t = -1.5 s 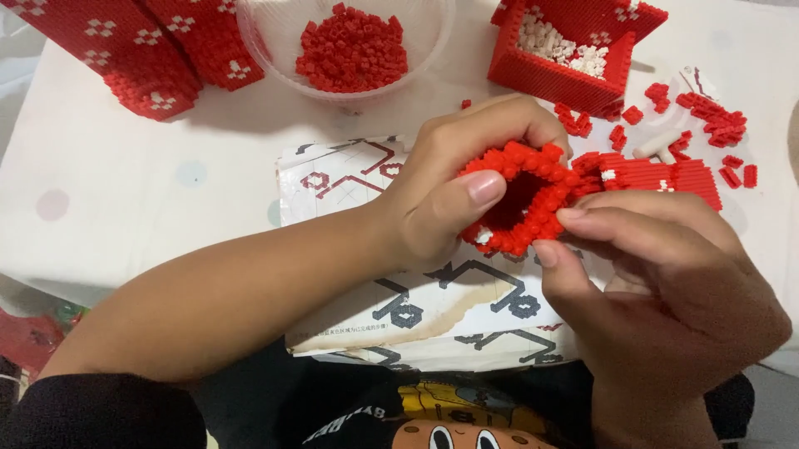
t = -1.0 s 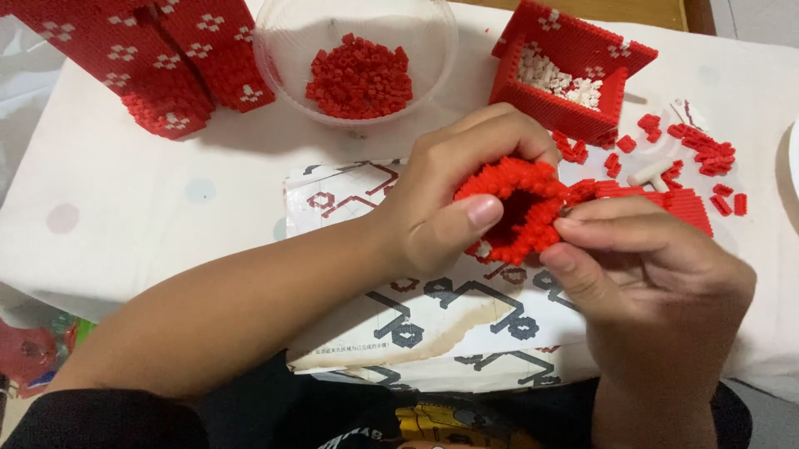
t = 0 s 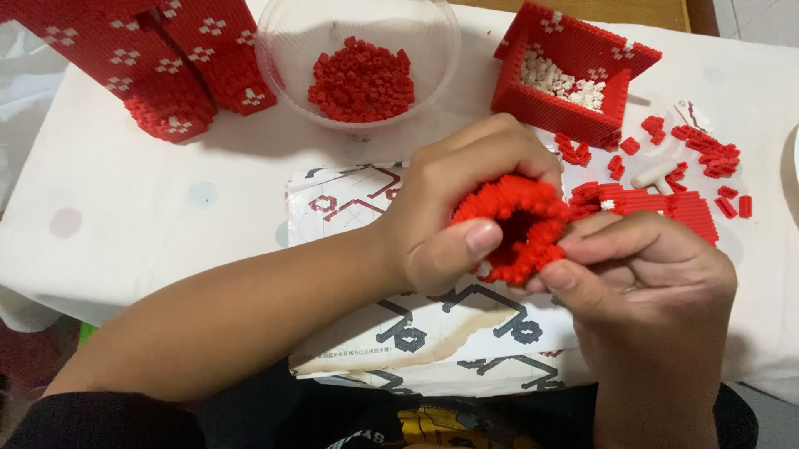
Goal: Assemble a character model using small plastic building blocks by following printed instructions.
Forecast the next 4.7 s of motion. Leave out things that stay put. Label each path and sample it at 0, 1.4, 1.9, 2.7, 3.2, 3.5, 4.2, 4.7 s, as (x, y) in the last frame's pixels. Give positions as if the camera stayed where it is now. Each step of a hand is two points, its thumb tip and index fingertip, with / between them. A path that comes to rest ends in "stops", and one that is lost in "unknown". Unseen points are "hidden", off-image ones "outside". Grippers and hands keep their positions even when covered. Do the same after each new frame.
red block arm piece with white flower: (514, 228) (518, 183) (509, 170) (525, 216) (557, 153) (561, 156) (570, 135) (549, 179)
small white mallet: (663, 186) (663, 186) (663, 186) (663, 186) (663, 186) (663, 186) (663, 186) outside
left hand: (491, 225)/(550, 197) (490, 103)/(570, 156) (463, 72)/(533, 143) (484, 68)/(599, 145) (538, 132)/(548, 84) (508, 83)/(591, 105) (539, 146)/(586, 72) (524, 220)/(631, 91)
right hand: (541, 268)/(572, 251) (533, 275)/(619, 182) (507, 252)/(580, 176) (477, 303)/(559, 138) (484, 217)/(663, 72) (558, 245)/(673, 118) (763, 249)/(772, 230) outside

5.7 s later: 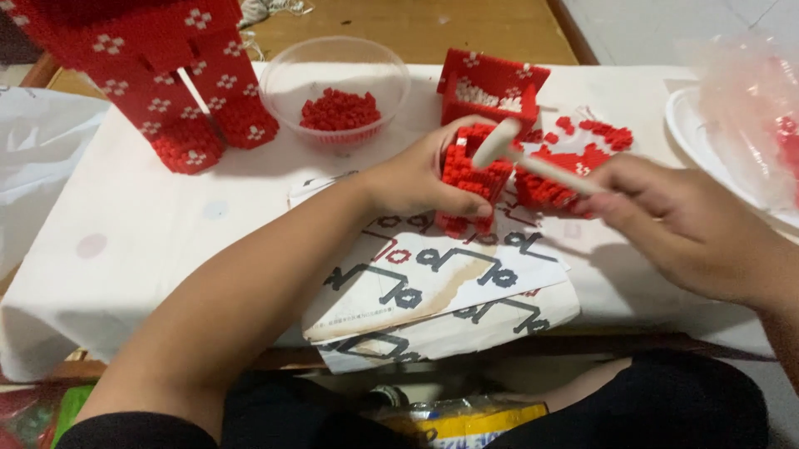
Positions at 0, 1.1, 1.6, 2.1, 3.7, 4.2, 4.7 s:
small white mallet: (539, 166) (505, 187) (471, 203) (516, 180) (469, 183) (519, 220) hidden
right hand: (598, 206)/(576, 215) (634, 241)/(606, 246) (605, 247)/(591, 257) (617, 241)/(605, 244) (670, 269)/(658, 284) (682, 269)/(667, 282) (739, 252)/(686, 258)

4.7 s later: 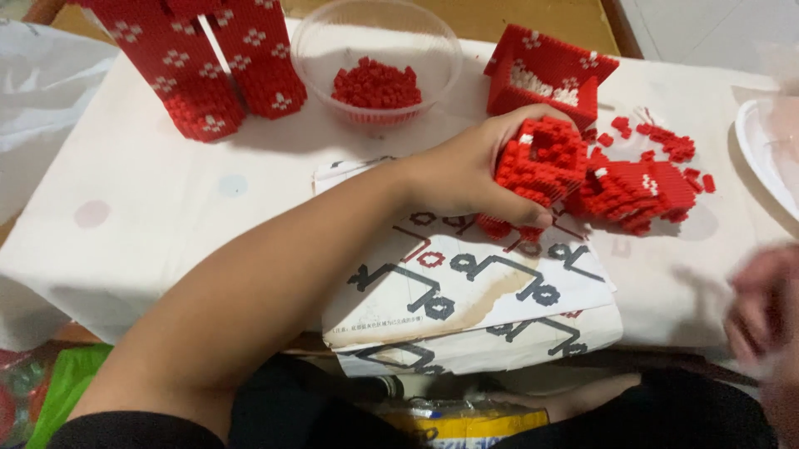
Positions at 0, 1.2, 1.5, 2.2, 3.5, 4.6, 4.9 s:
red block arm piece with white flower: (539, 172) (514, 148) (487, 176) (468, 165) stops
red block arm piece with white flower: (637, 192) (637, 192) (641, 187) (622, 242) (555, 256) (562, 257) (552, 264)
small white mallet: hidden (744, 142) (638, 157) (774, 281) hidden (777, 285) (584, 277)
left hand: (545, 223)/(575, 140) (546, 165)/(529, 97) (536, 160)/(498, 140) (575, 298)/(628, 141) (507, 312)/(584, 277) (514, 316)/(592, 277) (509, 315)/(571, 279)
right hand: outside/(738, 282) (642, 231)/(716, 202) (606, 234)/(628, 173) (604, 311)/(664, 298) unknown

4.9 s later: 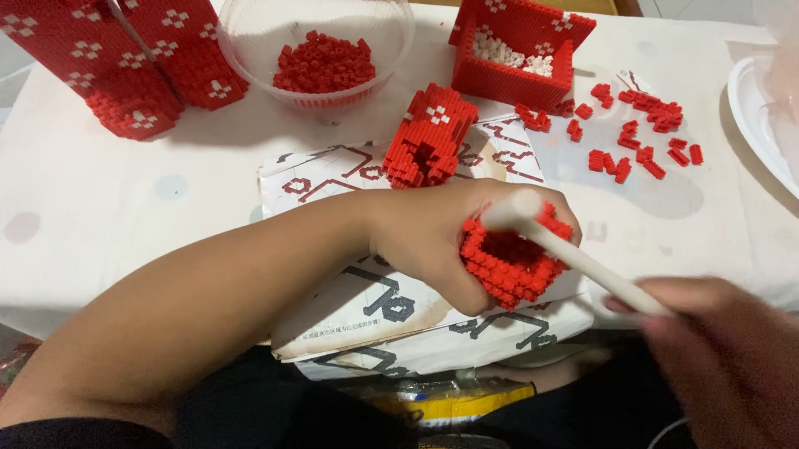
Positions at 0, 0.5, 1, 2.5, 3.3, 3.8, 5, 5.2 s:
red block arm piece with white flower: (514, 253) (518, 253) (513, 239) (517, 240) (496, 167) (511, 177) (555, 228) (561, 225)
small white mallet: (568, 253) (581, 269) (770, 255) (669, 248) (783, 278) (776, 220) (729, 276) (662, 286)
left hand: (478, 304)/(546, 262) (484, 307)/(565, 256) (490, 293)/(567, 243) (497, 295)/(571, 245) (483, 214)/(555, 116) (515, 227)/(569, 164) (550, 307)/(548, 241) (554, 306)/(551, 237)
right hand: (675, 321)/(633, 307) (689, 336)/(630, 318) (758, 337)/(660, 221) (728, 349)/(707, 317) (548, 332)/(659, 311) (553, 284)/(645, 278) (752, 332)/(713, 332) (728, 335)/(688, 332)

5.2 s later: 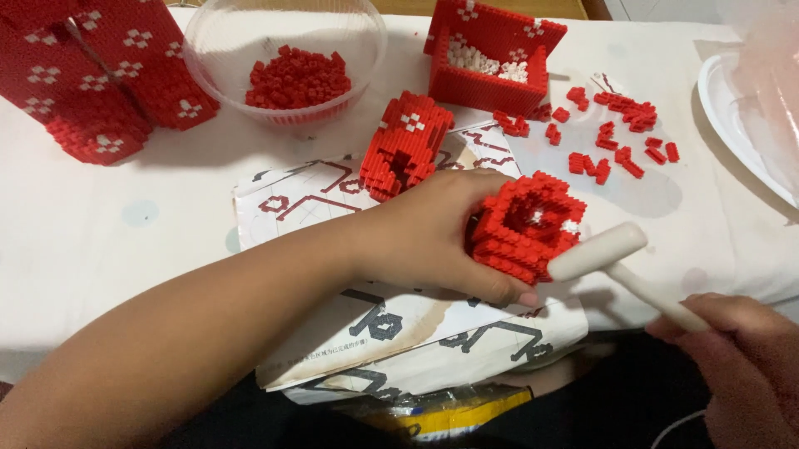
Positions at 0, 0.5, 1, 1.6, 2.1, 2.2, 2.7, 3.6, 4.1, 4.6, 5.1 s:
red block arm piece with white flower: (406, 145) (406, 145) (406, 145) (406, 145) (412, 158) (413, 161) (420, 174) (404, 204) (389, 126) (423, 90) (416, 103)
red block arm piece with white flower: (528, 229) (519, 208) (520, 202) (538, 278) (454, 163) (443, 150) (524, 164) (538, 151) (546, 109) (541, 97) (528, 84)
small white mallet: (630, 282) (633, 253) (602, 241) (631, 197) (621, 225) (619, 231) (608, 264) stops
left hand: (525, 309)/(520, 242) (534, 282)/(532, 169) (533, 273)/(537, 184) (527, 354)/(568, 254) (493, 242)/(492, 85) (472, 196)/(478, 76) (465, 117)/(475, 57) (425, 233)/(461, 153) (448, 176)/(435, 46) (452, 116)/outside (436, 128)/(394, 0)
right hand: (694, 325)/(658, 324) (692, 305)/(659, 292) (687, 301)/(653, 297) (652, 238)/(657, 260) (474, 284)/(483, 133) (465, 251)/(443, 108) (579, 189)/(482, 155) (621, 172)/(475, 117) (625, 112)/(481, 70) (599, 74)/(487, 37) (546, 82)/(468, 35)

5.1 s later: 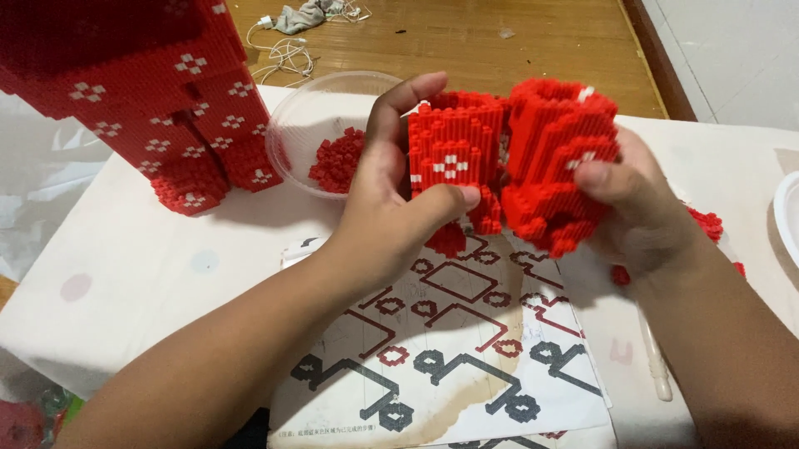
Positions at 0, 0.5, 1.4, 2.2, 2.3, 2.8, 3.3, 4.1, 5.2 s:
red block arm piece with white flower: (456, 168) (443, 190) (432, 203) (441, 204) (443, 205) (444, 208) (450, 209) (445, 225) (445, 228)
red block arm piece with white flower: (559, 166) (545, 205) (541, 200) (546, 201) (547, 200) (550, 203) (547, 198) (545, 226) (537, 222)
left hand: (467, 196)/(442, 87) (395, 125)/(442, 118) (357, 105)/(450, 125) (371, 119)/(440, 129) (373, 120)/(442, 130) (374, 124)/(442, 136) (412, 142)/(463, 145) (405, 156)/(487, 214) (410, 155)/(487, 210)
right hand: (571, 171)/(510, 115) (638, 165)/(472, 165) (605, 118)/(492, 128) (602, 123)/(503, 129) (603, 119)/(503, 127) (606, 123)/(508, 131) (602, 135)/(504, 125) (590, 161)/(497, 169) (561, 159)/(487, 176)

